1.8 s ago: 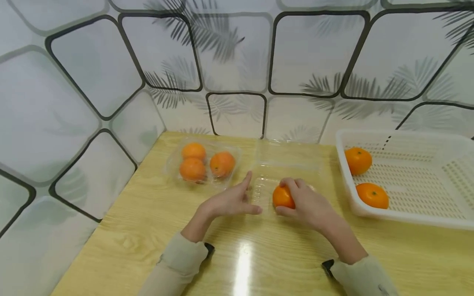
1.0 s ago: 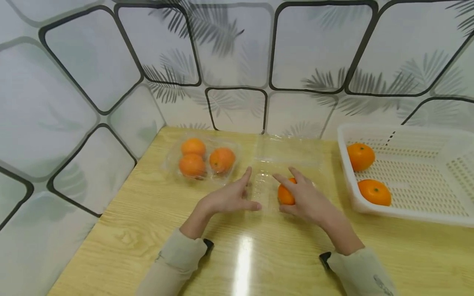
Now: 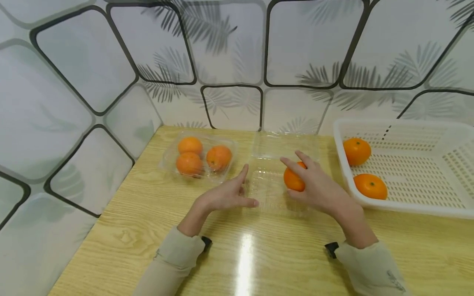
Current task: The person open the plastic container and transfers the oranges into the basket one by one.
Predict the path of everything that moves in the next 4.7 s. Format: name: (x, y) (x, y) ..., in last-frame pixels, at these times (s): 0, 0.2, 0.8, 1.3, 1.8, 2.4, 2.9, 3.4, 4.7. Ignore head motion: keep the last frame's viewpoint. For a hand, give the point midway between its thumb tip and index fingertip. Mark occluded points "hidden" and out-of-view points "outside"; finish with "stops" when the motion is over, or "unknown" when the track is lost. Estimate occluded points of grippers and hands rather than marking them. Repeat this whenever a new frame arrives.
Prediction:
orange: (295, 177) (300, 174) (310, 168) (325, 162) (334, 160) (358, 155) (376, 159) (388, 162) (385, 170)
right hand: (285, 174) (289, 171) (298, 165) (314, 160) (323, 157) (349, 148) (369, 149) (382, 151) (385, 161)

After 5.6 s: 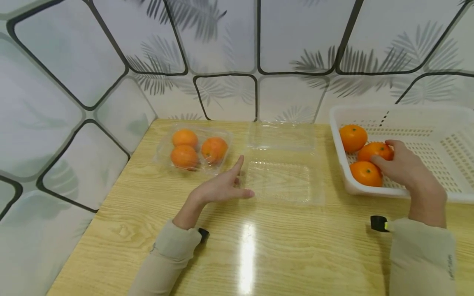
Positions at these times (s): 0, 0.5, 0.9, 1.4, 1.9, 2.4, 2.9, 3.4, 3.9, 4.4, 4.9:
clear plastic clamshell container: (194, 149) (194, 149) (194, 149) (194, 149) (194, 149) (194, 149) (194, 149) (197, 150) (201, 150) (201, 156) (204, 161)
left hand: (248, 172) (250, 174) (254, 176) (256, 179) (234, 163) (206, 147) (175, 138) (167, 140) (169, 143) (170, 146) (170, 149)
right hand: (381, 146) (388, 136) (389, 133) (380, 129) (338, 135) (262, 152) (214, 160) (208, 160) (208, 162) (207, 170) (210, 180)

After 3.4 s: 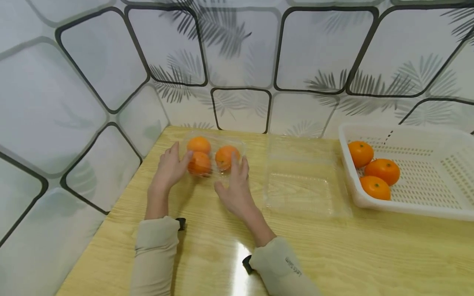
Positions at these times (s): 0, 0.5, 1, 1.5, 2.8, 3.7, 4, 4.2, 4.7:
clear plastic clamshell container: (211, 157) (215, 157) (215, 162) (218, 168) (220, 170) (224, 172) stops
left hand: (184, 146) (187, 149) (187, 151) (187, 154) (189, 160) (197, 165) (193, 164) (193, 163) (191, 159)
right hand: (225, 166) (224, 168) (223, 176) (226, 185) (233, 183) (244, 180) (242, 181) (241, 181) (241, 177)

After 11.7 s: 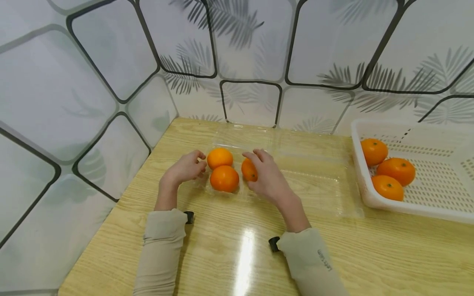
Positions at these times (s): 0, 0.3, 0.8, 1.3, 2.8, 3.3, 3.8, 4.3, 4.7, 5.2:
orange: (253, 169) (252, 170) (248, 173) (247, 174) (246, 169) (247, 165) (253, 161) (261, 155) (282, 149) (327, 147)
right hand: (246, 168) (247, 173) (243, 172) (241, 173) (238, 167) (238, 165) (244, 160) (253, 156) (273, 149) (319, 145)

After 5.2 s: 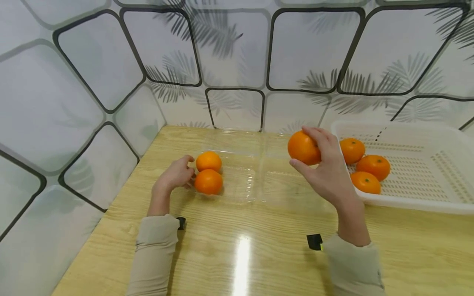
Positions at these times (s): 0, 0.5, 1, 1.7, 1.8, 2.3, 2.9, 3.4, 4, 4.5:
orange: (304, 147) (362, 154) (408, 165) (401, 175) (400, 177) (396, 182) stops
right hand: (298, 146) (353, 149) (399, 157) (396, 167) (395, 168) (391, 173) (390, 174) (395, 173) stops

